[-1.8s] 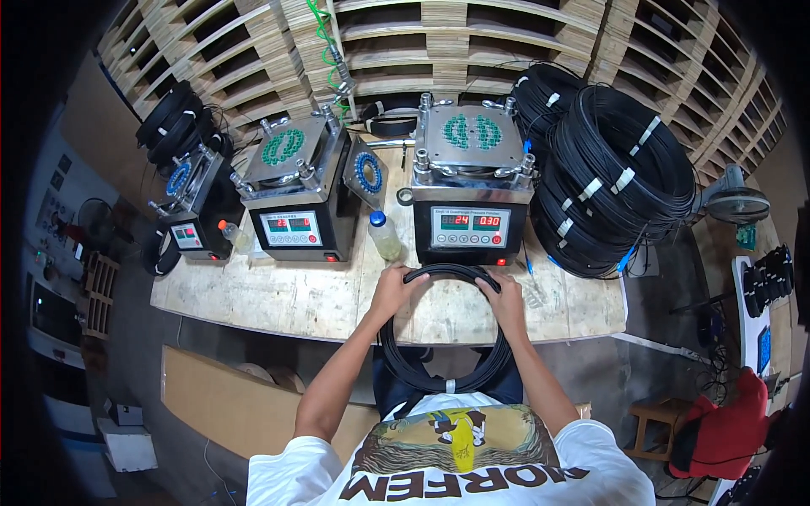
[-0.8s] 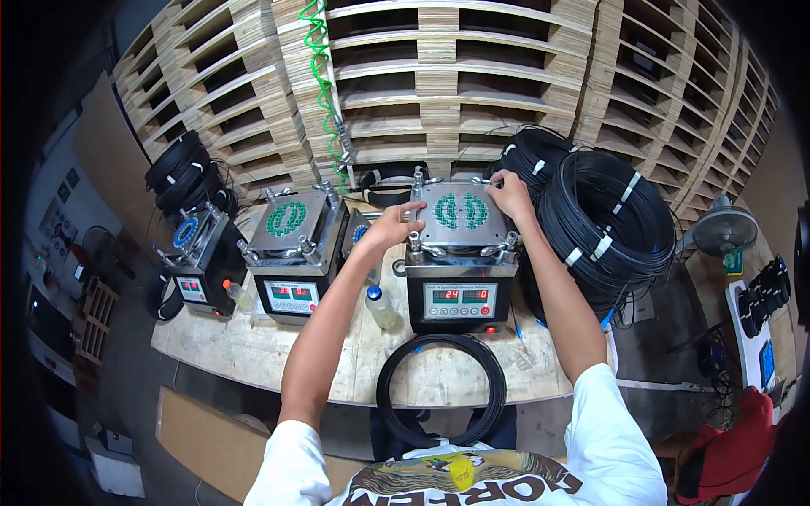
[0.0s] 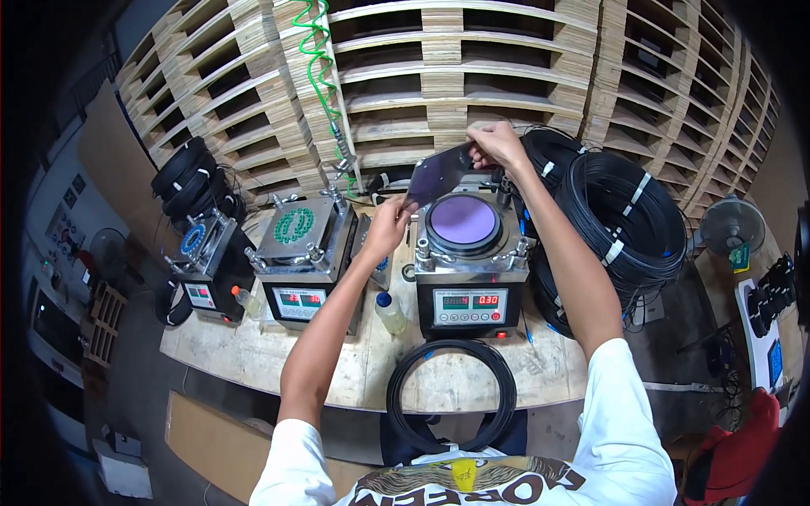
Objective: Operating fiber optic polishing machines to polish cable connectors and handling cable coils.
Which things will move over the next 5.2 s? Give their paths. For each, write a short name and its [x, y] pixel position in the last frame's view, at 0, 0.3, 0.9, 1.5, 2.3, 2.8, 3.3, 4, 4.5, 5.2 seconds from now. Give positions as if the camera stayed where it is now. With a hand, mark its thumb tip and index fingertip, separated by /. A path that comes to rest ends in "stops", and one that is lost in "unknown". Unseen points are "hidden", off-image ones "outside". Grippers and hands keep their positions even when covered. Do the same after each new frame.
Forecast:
square metal fixture plate with green sockets: [442, 175] [420, 173] [425, 173] [434, 173] [422, 178] [428, 170] stops
metal air gun on green hose: [344, 156] [344, 156] [344, 156] [345, 163] [389, 130] [495, 194] [472, 221] [487, 224] [432, 210] [442, 184]
left hand: [414, 204]/[412, 203] [412, 208]/[411, 214] [392, 216]/[405, 207] [353, 143]/[355, 126] [357, 58]/[382, 57] [404, 198]/[402, 180] [420, 209]/[414, 211] [420, 211]/[417, 206] stops
right hand: [467, 129]/[465, 140] [438, 122]/[441, 139] [446, 132]/[434, 131] [462, 141]/[442, 127] [365, 133]/[353, 127] [483, 199]/[469, 184] [475, 229]/[465, 220] [492, 224]/[486, 215] [446, 213]/[438, 206] [453, 180]/[449, 174]

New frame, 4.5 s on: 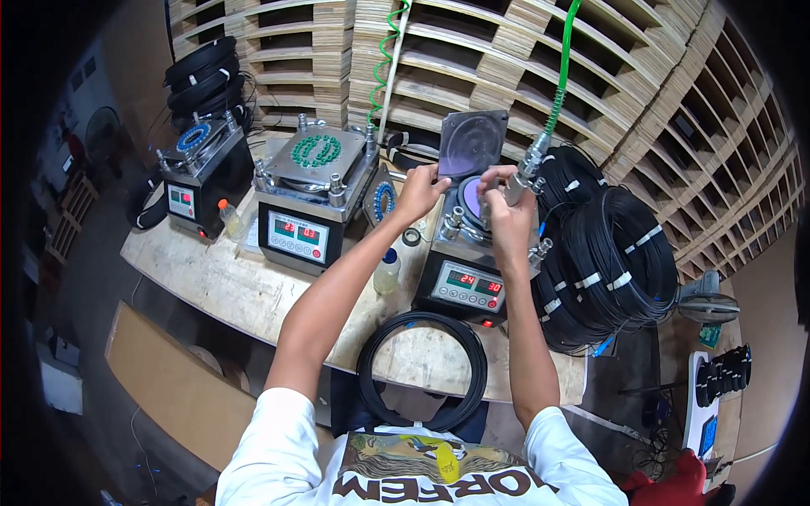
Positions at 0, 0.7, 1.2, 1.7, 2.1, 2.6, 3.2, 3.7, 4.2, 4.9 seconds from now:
metal air gun on green hose: [518, 186] [520, 166] [571, 188] [611, 253] [589, 248] [545, 217] [573, 224] [588, 211] [599, 197] [533, 193]
purple polishing disc: [476, 197] [476, 197] [476, 197] [497, 207] [500, 181] [464, 149] [463, 151] [465, 149] [490, 199] [493, 201]
left hand: [448, 182]/[447, 174] [448, 181]/[445, 174] [446, 175]/[435, 155] [495, 225]/[502, 202] [483, 206]/[511, 197] [472, 193]/[482, 167] [477, 195]/[486, 168] [479, 194]/[488, 169] [473, 219]/[488, 210] [532, 163]/[540, 156]
right hand: [491, 193]/[487, 183] [502, 165]/[501, 157] [547, 189]/[546, 179] [571, 251]/[572, 236] [548, 243]/[550, 229] [514, 212]/[515, 207] [543, 224]/[542, 215] [562, 213]/[559, 204] [572, 196]/[568, 182] [510, 202]/[493, 195]

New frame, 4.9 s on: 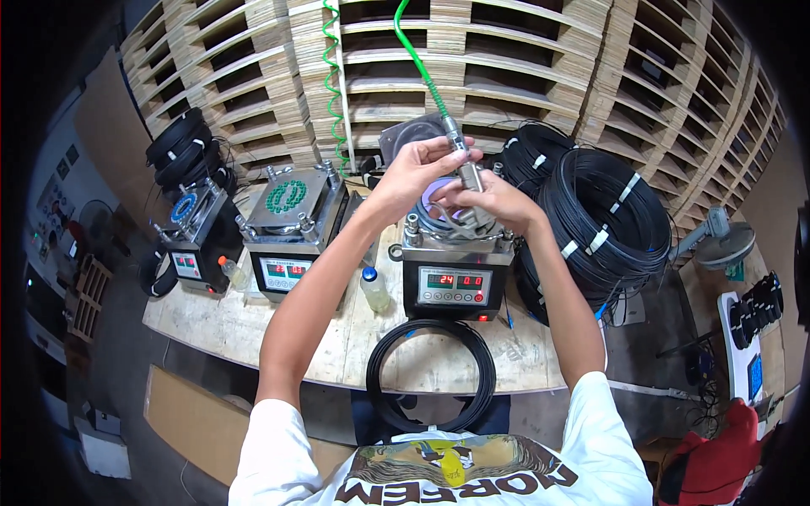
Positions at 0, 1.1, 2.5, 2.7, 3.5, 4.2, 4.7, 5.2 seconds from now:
square metal fixture plate with green sockets: [414, 139] [414, 139] [414, 139] [414, 139] [425, 150] stops
metal air gun on green hose: [470, 181] [321, 124] [361, 129] stops
clear plastic bottle with blue cap: [375, 290] [375, 290] [424, 214] [460, 191] [481, 201] [475, 174] [474, 199] [469, 175]
left hand: [461, 152]/[473, 143] [330, 101]/[325, 100] [426, 220]/[421, 190] [443, 183]/[437, 156] [409, 179]/[407, 173] stops
right hand: [453, 195]/[440, 194] [497, 208]/[489, 209] [436, 246]/[433, 190] [460, 216]/[464, 169] [506, 208]/[484, 184] [497, 180]/[478, 162] [500, 201]/[478, 183] [492, 180]/[472, 161]

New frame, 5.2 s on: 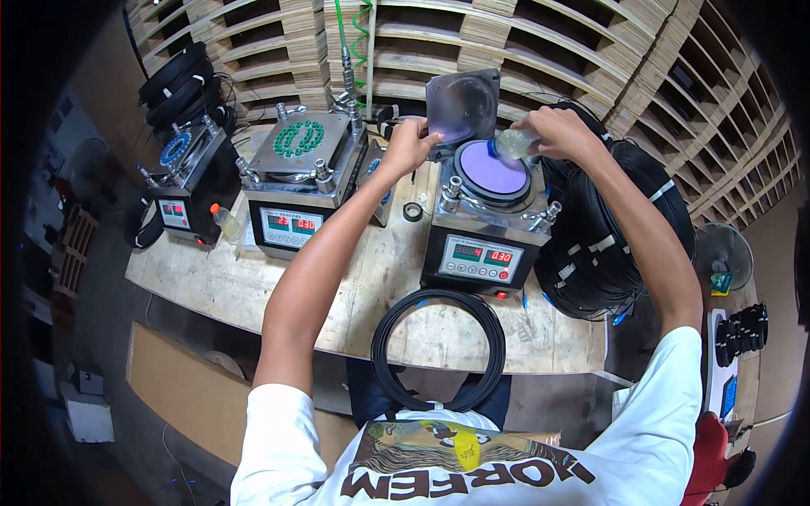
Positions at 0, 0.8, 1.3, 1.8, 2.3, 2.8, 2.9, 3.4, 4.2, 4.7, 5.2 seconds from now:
square metal fixture plate with green sockets: [462, 108] [462, 106] [462, 106] [462, 106] [458, 105] [510, 128] [515, 129] [505, 144] [497, 169] stops
clear plastic bottle with blue cap: [515, 143] [563, 155] [423, 176] [379, 245] stops
left hand: [442, 137]/[438, 131] [453, 117]/[435, 94] [441, 173]/[413, 139] [392, 243]/[368, 222] [438, 141]/[425, 123] [464, 148]/[474, 130] [470, 149]/[485, 116] [468, 134]/[470, 131] [457, 162]/[447, 150] [407, 300]/[397, 283] [387, 322]/[379, 310]
right hand: [536, 152]/[517, 128] [560, 161]/[563, 134] [540, 179]/[533, 162] [548, 185]/[539, 177] [537, 156]/[528, 147] [536, 115]/[529, 126] [547, 129]/[541, 129] [541, 156]/[539, 141] [529, 180]/[530, 169] [522, 293]/[523, 286] [473, 328]/[485, 303]

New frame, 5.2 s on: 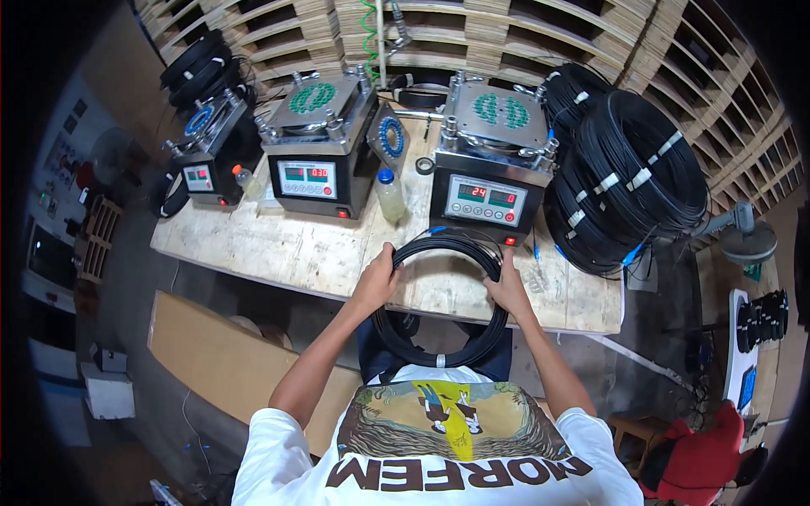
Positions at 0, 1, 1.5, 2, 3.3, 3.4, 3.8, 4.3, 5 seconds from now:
black cable coil with blue connectors: [442, 300] [313, 138] [323, 151] [317, 150] [317, 151] [319, 153] stops
left hand: [399, 270]/[392, 258] [268, 103]/[278, 102] [291, 100]/[294, 106] [312, 60]/[320, 62] [308, 75]/[315, 70] [310, 78]/[317, 74] [311, 81]/[316, 78] [311, 83]/[316, 79] [322, 86]/[323, 86]
right hand: [485, 279]/[498, 254] [360, 83]/[364, 86] [377, 87]/[374, 94] [372, 70]/[366, 66] [346, 74]/[345, 69] [347, 78]/[347, 75] [347, 83]/[348, 80] [344, 82]/[345, 82] [347, 90]/[351, 83]

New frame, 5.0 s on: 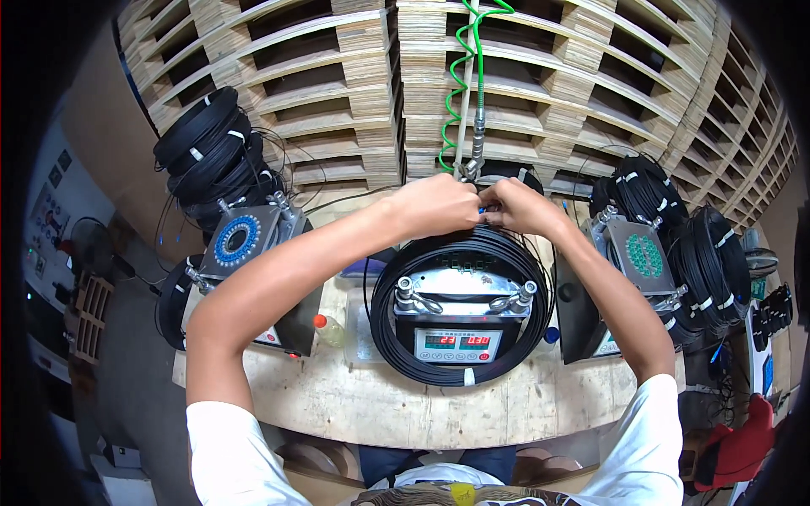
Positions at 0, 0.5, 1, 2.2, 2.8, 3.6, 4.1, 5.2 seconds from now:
left hand: [452, 215]/[451, 214] [446, 215]/[456, 213] [452, 214]/[451, 207] [450, 184]/[452, 200] [456, 178]/[457, 193] [433, 188]/[426, 191] [399, 177]/[399, 173] [435, 321]/[418, 301]
right hand: [482, 221]/[480, 208] [479, 221]/[480, 208] [479, 217]/[480, 207] [510, 182]/[507, 187] [509, 183]/[503, 186] [495, 209]/[504, 178] [492, 207]/[503, 179] [558, 249]/[552, 228]

